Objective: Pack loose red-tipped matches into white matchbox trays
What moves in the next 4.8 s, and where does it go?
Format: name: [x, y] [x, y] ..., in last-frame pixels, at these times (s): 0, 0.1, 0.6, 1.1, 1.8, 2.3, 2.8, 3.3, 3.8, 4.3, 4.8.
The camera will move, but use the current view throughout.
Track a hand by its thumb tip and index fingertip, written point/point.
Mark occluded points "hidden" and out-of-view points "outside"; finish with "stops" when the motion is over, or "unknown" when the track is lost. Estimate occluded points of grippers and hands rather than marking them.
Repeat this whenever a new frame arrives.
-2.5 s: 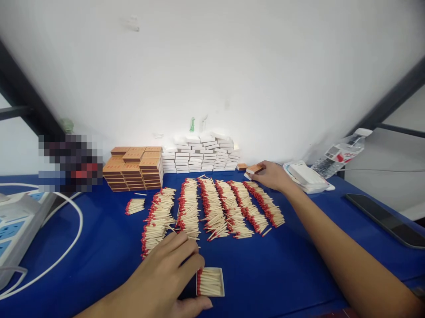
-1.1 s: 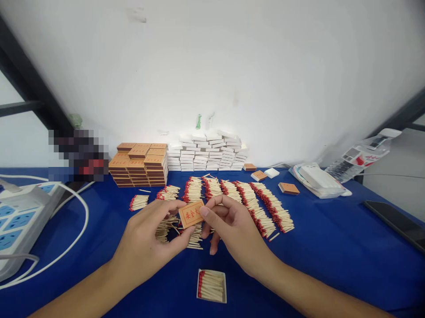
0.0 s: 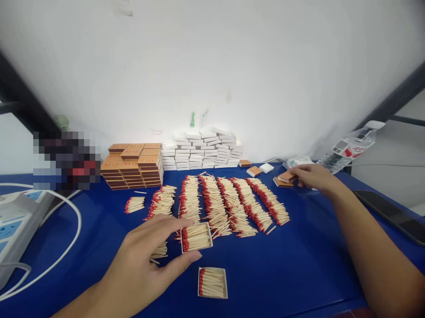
white matchbox tray: [197, 237] [199, 241] [208, 253] [214, 276] [215, 278] stops
orange matchbox sleeve: [254, 170] [254, 170] [254, 170] [255, 171] [255, 169] [243, 163] [190, 210] [198, 201] [209, 196] [298, 174] [291, 196]
white matchbox tray: hidden hidden hidden hidden hidden hidden [178, 220] [184, 207] [190, 204] [203, 236] [211, 249]
left hand: [194, 248]/[193, 223] [195, 251]/[194, 226] [202, 264]/[205, 240] [211, 283]/[217, 263] [212, 299]/[218, 260] [201, 251]/[202, 222] [188, 218]/[190, 200] [191, 218]/[186, 196] [183, 212]/[180, 201] [191, 244]/[190, 226] [196, 255]/[197, 237]
right hand: [291, 165]/[290, 171] [289, 171]/[289, 180] [270, 165]/[273, 168] [252, 172]/[260, 172] [251, 172]/[259, 172] [236, 169]/[244, 164] [183, 223]/[195, 209] [202, 196]/[208, 207] [216, 185]/[222, 198] [301, 169]/[301, 174] [289, 181]/[302, 185]

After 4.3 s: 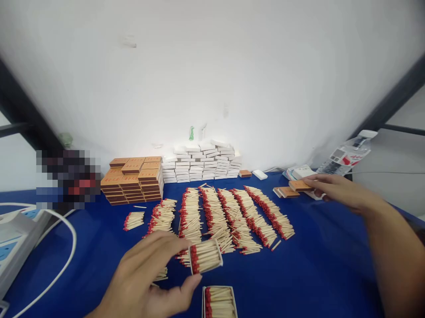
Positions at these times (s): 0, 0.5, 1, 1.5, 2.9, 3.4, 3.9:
orange matchbox sleeve: [300, 185] [295, 207] [290, 203] hidden [293, 205] stops
white matchbox tray: [205, 256] [215, 270] [217, 282] [217, 293] [222, 306] stops
orange matchbox sleeve: [244, 173] [244, 173] [244, 173] [243, 174] [185, 227] [184, 226] [198, 219]
left hand: [194, 264]/[192, 245] [199, 278]/[199, 256] [206, 294]/[205, 267] [202, 304]/[207, 285] [181, 235]/[181, 212] [182, 234]/[180, 213] [185, 235]/[176, 214]
right hand: [302, 179]/[303, 184] [292, 191]/[305, 195] [287, 190]/[296, 192] [238, 177]/[249, 173] [185, 246]/[195, 224] [189, 219]/[200, 219] [204, 199]/[211, 212]

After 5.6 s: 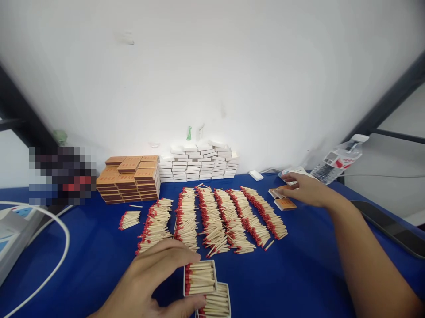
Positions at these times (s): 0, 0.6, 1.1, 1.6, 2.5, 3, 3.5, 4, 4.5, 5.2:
orange matchbox sleeve: [280, 193] [279, 191] [242, 190] [246, 196] [230, 205] [234, 195] [234, 196] [232, 196] [217, 205] [112, 172]
orange matchbox sleeve: hidden [283, 184] [248, 173] [244, 183] [176, 186] [147, 177] [126, 172] [109, 167] [104, 170] [104, 170]
white matchbox tray: [201, 277] [201, 286] [181, 270] [164, 315] stops
left hand: [199, 290]/[198, 259] [203, 304]/[204, 270] [178, 288]/[181, 261] outside/[171, 279] [173, 190]/[168, 175] unknown

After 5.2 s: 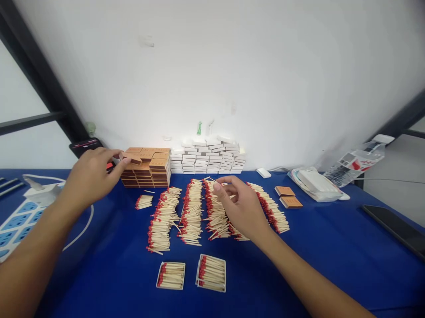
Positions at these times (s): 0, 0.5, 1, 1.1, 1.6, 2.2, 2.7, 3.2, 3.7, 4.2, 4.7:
orange matchbox sleeve: [133, 158] [139, 163] [142, 163] stops
orange matchbox sleeve: [284, 191] [284, 191] [284, 191] [284, 191] [284, 191] [284, 191] [283, 189] [203, 204] [129, 149] [121, 162] [124, 162]
left hand: [128, 159]/[124, 159] [133, 165]/[132, 159] [139, 167]/[134, 158] [141, 168]/[134, 157] [143, 171]/[134, 152] [145, 174]/[136, 152] [156, 171]/[142, 150] [202, 215]/[206, 198] [137, 158]/[117, 144] [118, 165]/[114, 162] [126, 167]/[118, 157]
right hand: [213, 183]/[215, 185] [216, 181]/[218, 189] [215, 184]/[217, 192] [215, 184]/[217, 192] [215, 185]/[217, 193] [225, 178]/[227, 187] [277, 188]/[287, 191] [191, 213]/[197, 194] [213, 191]/[213, 196] [219, 185]/[220, 191] [220, 186]/[220, 192]

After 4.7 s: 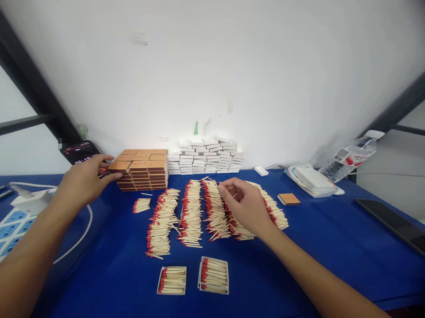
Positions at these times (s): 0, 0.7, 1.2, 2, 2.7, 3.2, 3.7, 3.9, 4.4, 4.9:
white matchbox tray: [214, 275] [214, 275] [214, 275] [214, 273] [209, 244] [189, 219] [143, 217] [131, 224] [135, 222] [138, 211]
left hand: [121, 169]/[113, 160] [126, 167]/[112, 155] [138, 169]/[114, 143] [218, 304]/[218, 263] [212, 256]/[210, 234] [190, 229]/[193, 207] [144, 232]/[144, 209] [131, 236]/[132, 216] [132, 231]/[139, 218] [139, 213]/[144, 202]
right hand: [219, 186]/[219, 192] [221, 186]/[222, 192] [221, 186]/[222, 193] [291, 189]/[295, 190] [250, 181]/[249, 188] [195, 210]/[202, 221] [191, 203]/[196, 214] [209, 198]/[215, 207] [235, 186]/[236, 195] [238, 184]/[237, 191]

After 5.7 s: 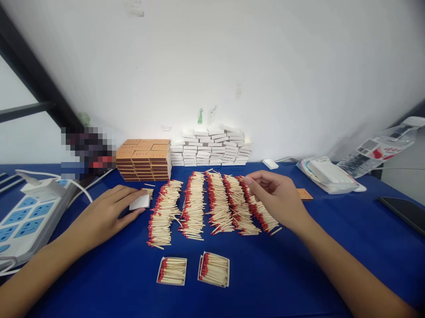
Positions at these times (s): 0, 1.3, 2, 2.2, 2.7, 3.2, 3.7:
white matchbox tray: [139, 202] [198, 194] [258, 160] [252, 161] stops
white matchbox tray: [270, 163] [270, 163] [269, 163] [269, 162] [269, 162] [254, 159] [255, 157]
left hand: [143, 210]/[150, 192] [193, 203]/[214, 190] [168, 195]/[163, 191] [166, 192]/[162, 190] [165, 194]/[163, 189] [161, 193]/[159, 186] [143, 207]/[126, 203]
right hand: [245, 179]/[244, 186] [209, 199]/[199, 184] [264, 162]/[263, 165] [259, 164]/[256, 167] [264, 159]/[266, 161] [263, 160]/[260, 161] [256, 163]/[259, 159]

